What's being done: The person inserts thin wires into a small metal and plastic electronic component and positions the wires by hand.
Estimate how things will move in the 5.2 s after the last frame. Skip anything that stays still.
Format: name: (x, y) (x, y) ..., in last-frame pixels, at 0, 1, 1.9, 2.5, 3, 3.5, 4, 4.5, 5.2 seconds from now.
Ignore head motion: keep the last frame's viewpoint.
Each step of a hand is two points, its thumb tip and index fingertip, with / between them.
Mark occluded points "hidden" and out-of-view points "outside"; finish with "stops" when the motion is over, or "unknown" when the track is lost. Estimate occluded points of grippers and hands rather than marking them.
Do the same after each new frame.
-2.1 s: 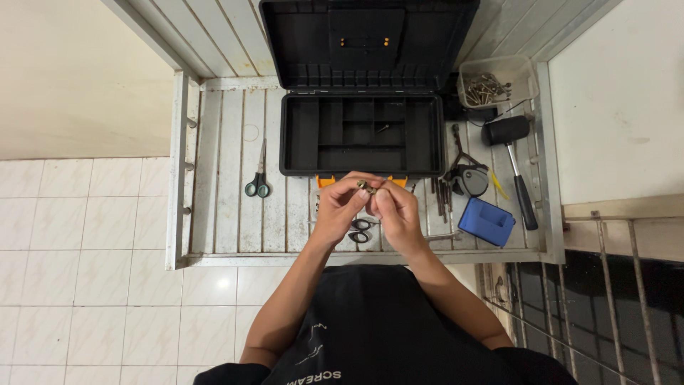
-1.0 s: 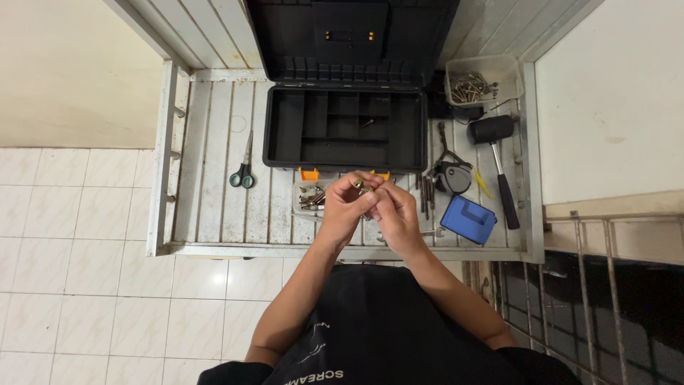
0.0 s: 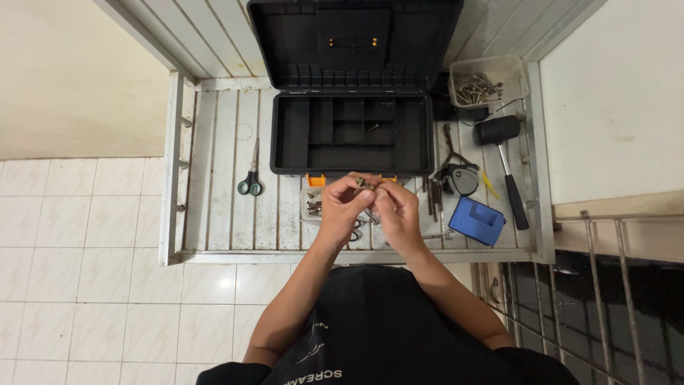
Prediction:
small brass threaded fitting: (363, 183) (356, 179) (355, 183) (350, 173) (352, 177) stops
left hand: (371, 192)/(373, 187) (362, 188)/(368, 183) (359, 192)/(365, 182) (357, 184)/(356, 180) (359, 186)/(360, 179) (359, 185)/(364, 175) (358, 185)/(364, 175) (359, 184)/(363, 177) (356, 186)/(358, 172)
right hand: (377, 191)/(364, 194) (370, 186)/(364, 199) (368, 189)/(362, 201) (365, 179)/(358, 191) stops

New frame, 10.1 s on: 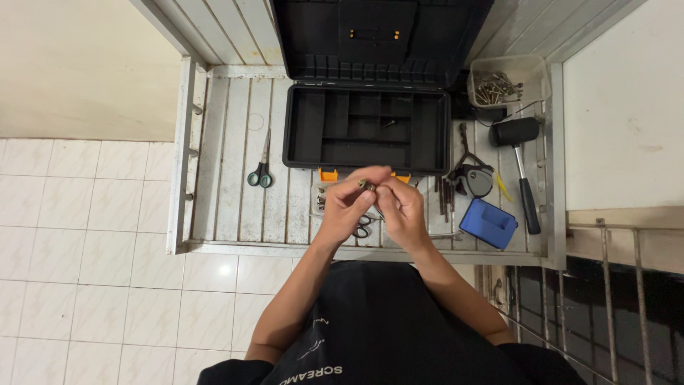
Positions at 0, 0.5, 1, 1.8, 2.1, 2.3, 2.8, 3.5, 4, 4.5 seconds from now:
left hand: (372, 194)/(380, 182) (370, 194)/(376, 182) (373, 189)/(367, 183) (375, 188)/(376, 177) (374, 189)/(374, 177) (371, 190)/(378, 176) (371, 191)/(369, 170) (372, 193)/(364, 168) (373, 195)/(368, 173) (369, 192)/(363, 173)

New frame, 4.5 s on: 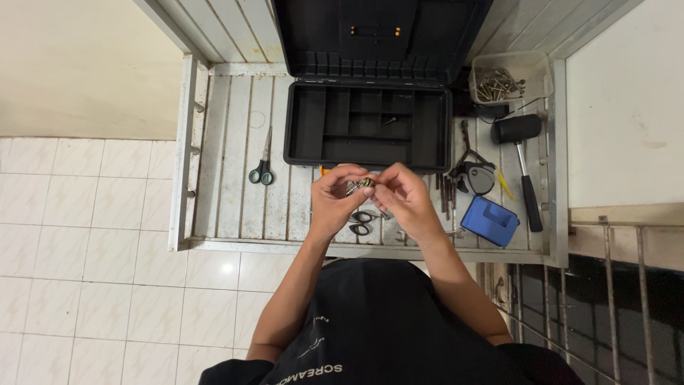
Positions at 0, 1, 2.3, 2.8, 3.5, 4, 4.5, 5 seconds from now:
small brass threaded fitting: (368, 183) (367, 183) (367, 188) (371, 190) (369, 184) (361, 181) (375, 179) (330, 164)
left hand: (370, 190)/(364, 171) (369, 189)/(365, 169) (367, 196)/(371, 184) (370, 195)/(373, 179) (374, 189)/(371, 181) (368, 186)/(370, 175) (366, 190)/(362, 181) (329, 168)/(326, 165)
right hand: (379, 188)/(379, 188) (380, 186)/(375, 188) (369, 198)/(376, 202) (380, 193)/(384, 203) (374, 187)/(372, 188) (368, 190)/(354, 184) (373, 185)/(374, 177) (381, 165)/(381, 152)

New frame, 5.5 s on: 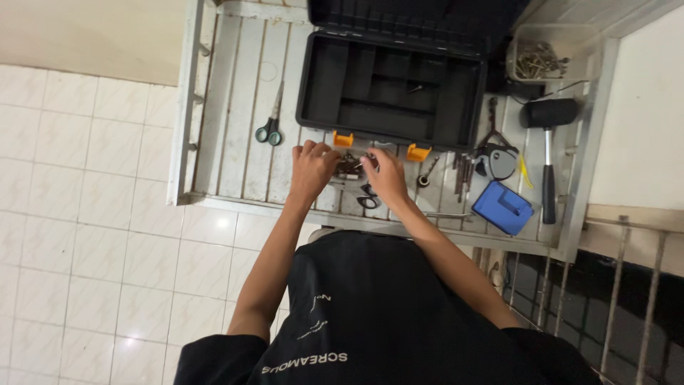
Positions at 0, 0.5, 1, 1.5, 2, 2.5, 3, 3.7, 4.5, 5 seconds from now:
long thin silver bolt: hidden (366, 159) (383, 144) (389, 148) (392, 143) (377, 165) (370, 166) (368, 157) (364, 157) (361, 159)
short silver socket: (351, 171) (351, 171) (351, 171) (351, 171) (351, 171) (351, 171) (348, 169) (337, 147) hidden hidden
left hand: (336, 160)/(337, 156) (335, 147)/(334, 143) (334, 148)/(335, 142) (353, 177)/(345, 163) (342, 152)/(348, 145) (340, 166)/(337, 166) (339, 174)/(344, 166) (336, 152)/(332, 144) (330, 160)/(340, 162) (335, 159)/(336, 159)
right hand: (362, 158)/(368, 148) (367, 160)/(380, 157) (401, 142)/(405, 142) (407, 147)/(410, 145) (411, 143)/(412, 143) (389, 158)/(389, 158) (382, 164)/(383, 164) (381, 154)/(382, 154) (375, 161)/(376, 153) (372, 163)/(372, 158)

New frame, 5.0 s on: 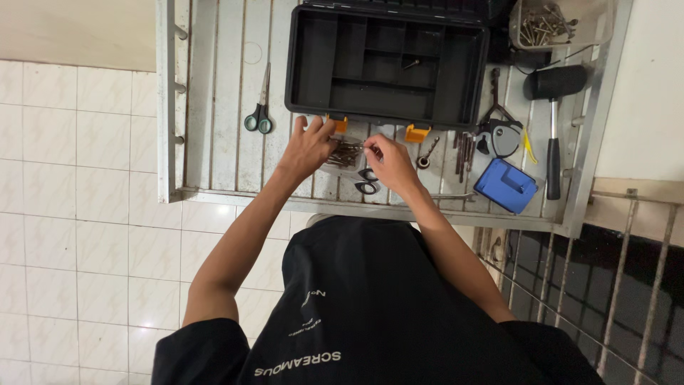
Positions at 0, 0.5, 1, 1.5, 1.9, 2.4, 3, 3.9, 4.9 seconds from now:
dark metal bolt: (411, 64) (411, 64) (411, 64) (406, 68) (402, 72) (418, 100) (412, 148) (364, 172) (368, 162)
left hand: (328, 147)/(329, 148) (326, 157)/(320, 159) (321, 160)/(326, 160) (326, 157)/(326, 157) (329, 156)/(327, 154) (324, 159)/(325, 153) (316, 164)/(319, 156) (325, 160)/(321, 158) (363, 167)/(364, 152)
right hand: (366, 151)/(367, 145) (367, 151)/(368, 146) (414, 97)/(416, 93) (410, 73)/(406, 75) (408, 72)/(409, 70) (432, 99)/(429, 93) (413, 155)/(414, 145) (365, 175)/(366, 170) (375, 168)/(380, 162)

